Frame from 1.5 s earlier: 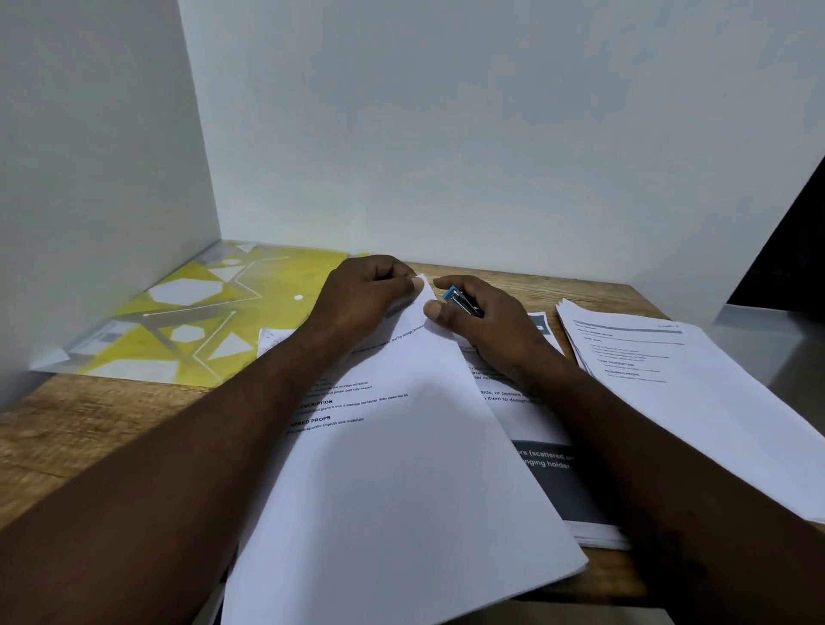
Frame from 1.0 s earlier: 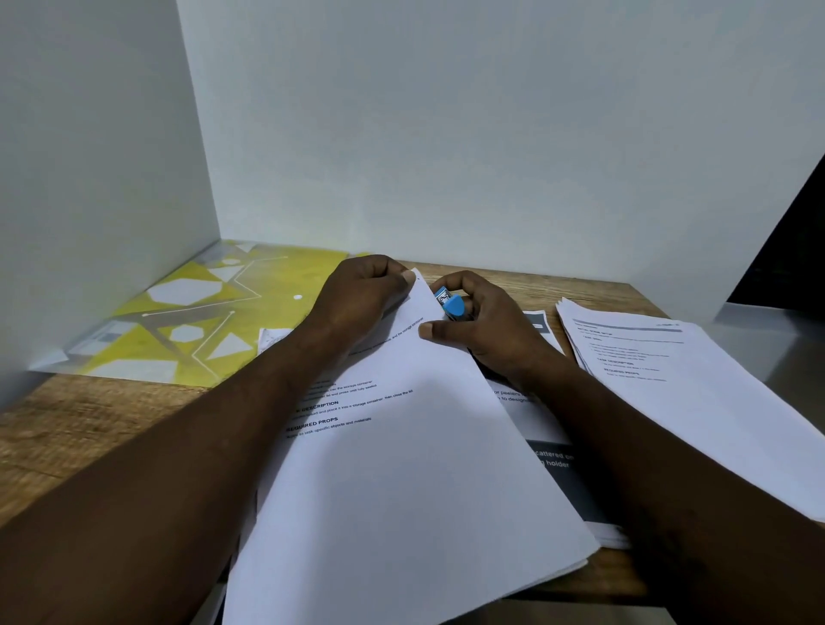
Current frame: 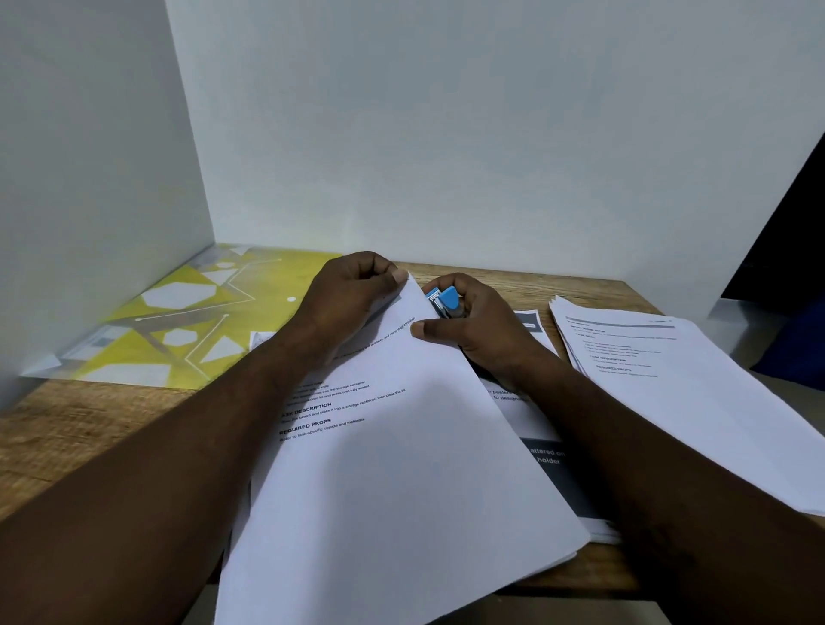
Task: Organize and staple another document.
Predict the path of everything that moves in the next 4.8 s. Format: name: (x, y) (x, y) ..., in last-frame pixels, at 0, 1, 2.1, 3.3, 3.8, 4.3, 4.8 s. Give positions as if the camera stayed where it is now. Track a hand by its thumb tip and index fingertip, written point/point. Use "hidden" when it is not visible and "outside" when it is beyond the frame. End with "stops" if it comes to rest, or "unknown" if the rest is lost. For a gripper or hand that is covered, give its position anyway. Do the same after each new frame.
blue and silver stapler: (445, 300) (451, 296) (449, 301) (451, 296) (462, 284) (456, 282) (456, 281)
white printed document: (393, 461) (399, 461) (406, 466) (414, 433) (418, 437) (429, 446) (432, 449)
left hand: (403, 273)/(398, 287) (396, 281)/(388, 296) (408, 289)/(404, 300) (373, 263)/(361, 282) (385, 267)/(377, 283) (405, 285)/(402, 277) (397, 292)/(400, 280)
right hand: (411, 331)/(425, 296) (412, 318)/(429, 295) (416, 316)/(433, 294) (429, 327)/(423, 302) (432, 295)/(441, 278) (432, 304)/(429, 271) (436, 304)/(432, 267)

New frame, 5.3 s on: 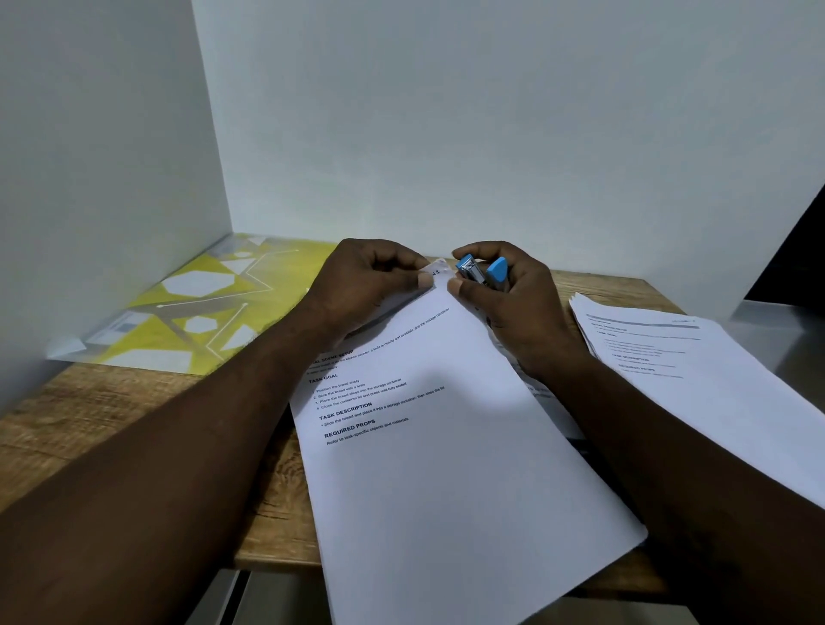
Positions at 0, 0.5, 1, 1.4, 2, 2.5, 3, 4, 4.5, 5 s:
blue and silver stapler: (483, 272) (477, 273) (471, 288) (468, 296) (467, 292) (463, 293) (461, 293) (455, 289) (453, 289) (444, 288)
left hand: (425, 282)/(425, 275) (430, 275)/(423, 282) (434, 273)/(425, 284) (439, 284)/(429, 294) (443, 285)/(437, 293) (430, 290)/(430, 289) (432, 290)/(432, 289) (431, 290)/(426, 281) (429, 289)/(425, 278) (462, 328)/(456, 283)
right hand: (452, 283)/(458, 258) (447, 288)/(454, 264) (474, 249)/(443, 271) (440, 320)/(447, 291) (436, 311)/(445, 292) (436, 312)/(445, 291) (426, 318)/(439, 278) (429, 303)/(434, 284) (426, 298)/(433, 278) (435, 296)/(435, 281)

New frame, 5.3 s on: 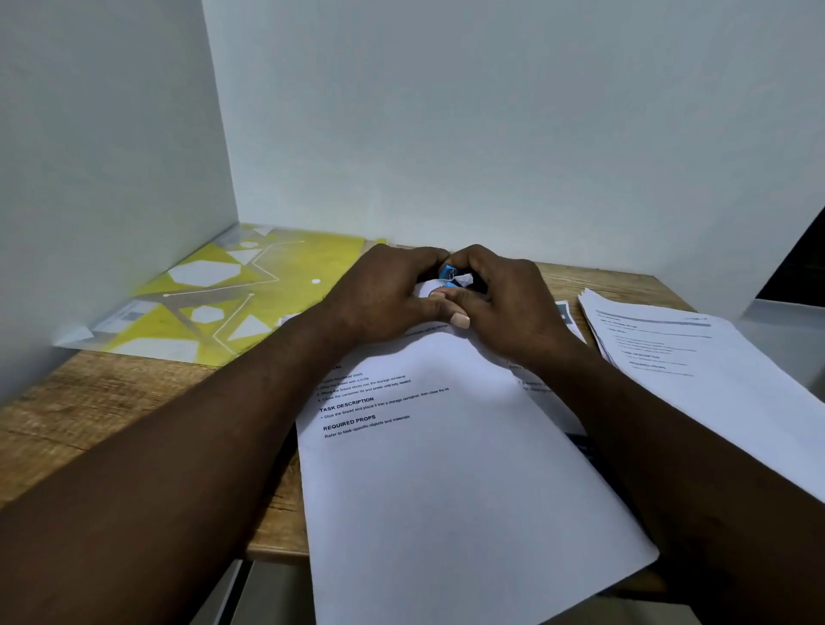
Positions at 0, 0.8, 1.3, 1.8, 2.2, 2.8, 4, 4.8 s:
blue and silver stapler: (454, 280) (457, 288) (467, 284) (455, 288) (457, 287) (462, 282) (477, 277) (530, 247)
white printed document: (454, 448) (447, 450) (450, 448) (425, 448) (426, 449) (434, 442) (428, 429) (425, 360)
left hand: (471, 312)/(455, 275) (433, 326)/(447, 268) (440, 298)/(448, 291) (434, 277)/(437, 284) (432, 275)/(435, 286) (435, 273)/(425, 284) (411, 256)/(404, 273) (335, 263)/(279, 239)
right hand: (440, 283)/(444, 271) (428, 301)/(441, 279) (446, 291)/(448, 277) (440, 301)/(450, 275) (443, 294)/(446, 268) (444, 293)/(456, 271) (446, 301)/(453, 283) (489, 264)/(500, 248)

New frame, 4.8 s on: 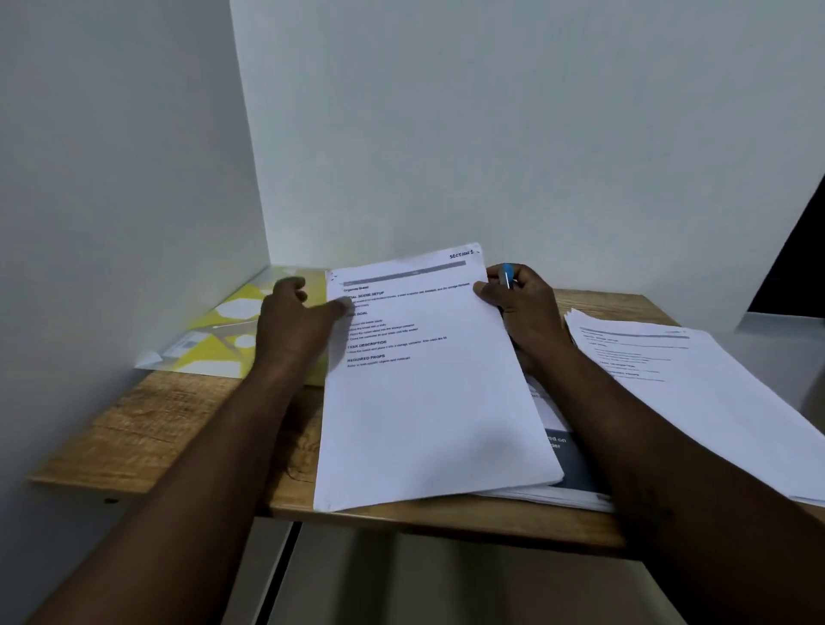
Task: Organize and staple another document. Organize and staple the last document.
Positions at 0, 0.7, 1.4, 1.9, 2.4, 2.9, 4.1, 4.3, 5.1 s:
blue and silver stapler: (509, 276) (520, 284) (515, 328) (600, 324) (611, 359) (604, 364) (661, 357) (688, 356) (819, 385)
white printed document: (425, 374) (385, 349) (384, 407) (470, 393) (517, 403) (518, 407) (581, 416) stops
loose stack of printed sheets: (696, 393) (696, 393) (696, 393) (696, 393) (696, 393) (696, 393) (696, 393) (696, 393) (689, 412)
left hand: (349, 296)/(305, 278) (336, 348)/(338, 314) (350, 388)/(349, 351) (399, 378)/(379, 330) (432, 381)/(427, 340) (429, 384)/(407, 358) (519, 381)/(518, 362) (573, 377)/(564, 365) (613, 352)/(607, 343)
right hand: (476, 291)/(484, 278) (464, 279)/(475, 303) (463, 344)/(476, 342) (532, 349)/(562, 330) (566, 382)/(598, 359) (566, 396)/(592, 369) (610, 366)/(642, 340) (641, 369)/(670, 337) (751, 386)/(790, 405)

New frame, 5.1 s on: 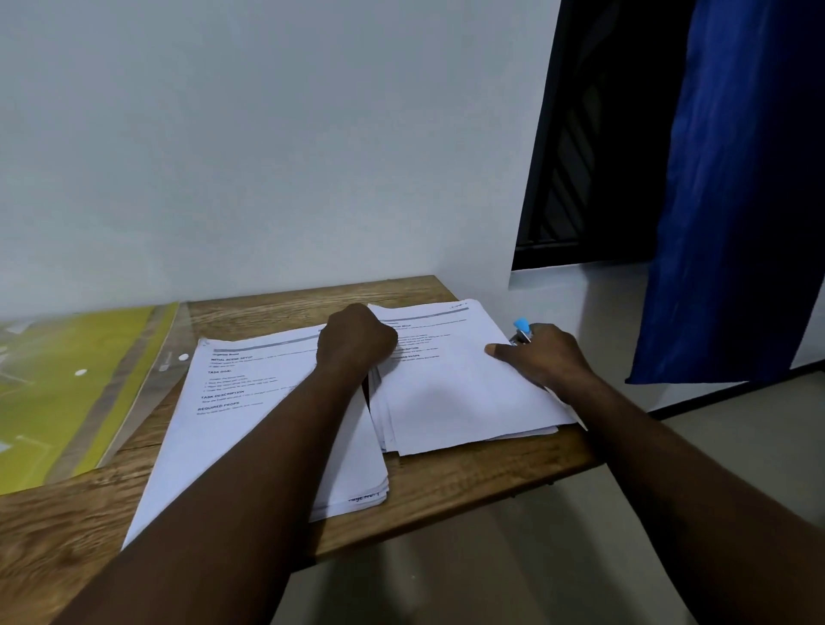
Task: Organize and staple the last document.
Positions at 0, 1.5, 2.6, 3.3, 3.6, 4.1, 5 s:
blue and silver stapler: (521, 332) (408, 364) hidden (413, 367) stops
loose stack of printed sheets: (458, 374) (155, 415) (39, 233) (94, 247) (115, 246) (124, 251) (133, 324)
left hand: (382, 340)/(374, 334) (128, 395)/(144, 358) (83, 278)/(101, 262) (129, 298)/(144, 287) (134, 301)/(148, 303) (152, 318)/(160, 311) (148, 337)/(154, 315)
right hand: (488, 343)/(518, 349) (396, 382)/(404, 338) (216, 258)/(231, 225) (225, 288)/(233, 271) (225, 286)/(237, 280) (233, 286)/(240, 275) (240, 320)/(245, 302)

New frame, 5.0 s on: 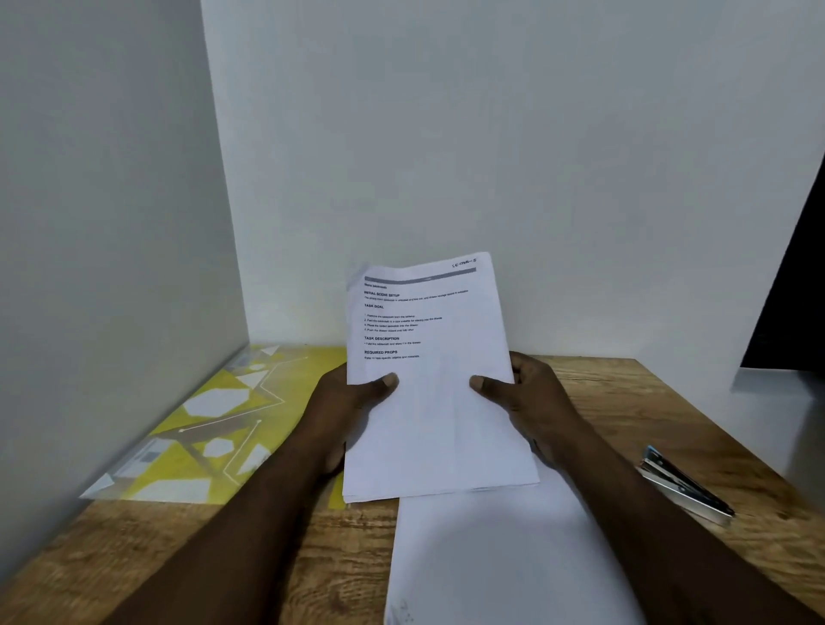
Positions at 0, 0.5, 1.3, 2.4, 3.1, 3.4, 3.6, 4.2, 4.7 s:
loose stack of printed sheets: (431, 379) (433, 377) (426, 370) (430, 373) (426, 386) (423, 381) (425, 383) (421, 382) (414, 381)
left hand: (395, 384)/(396, 363) (387, 394)/(393, 373) (362, 385)/(366, 361) (369, 378)/(370, 363) (379, 381)/(382, 366) (370, 379)/(372, 364) (370, 378)/(370, 362) (363, 379)/(362, 363) (360, 376)/(357, 363)
right hand: (470, 382)/(473, 364) (495, 358)/(483, 365) (503, 352)/(500, 351) (509, 351)/(503, 361) (500, 345)/(486, 360) (490, 357)/(490, 359) (492, 351)/(493, 349) (504, 353)/(503, 348) (528, 356)/(538, 343)

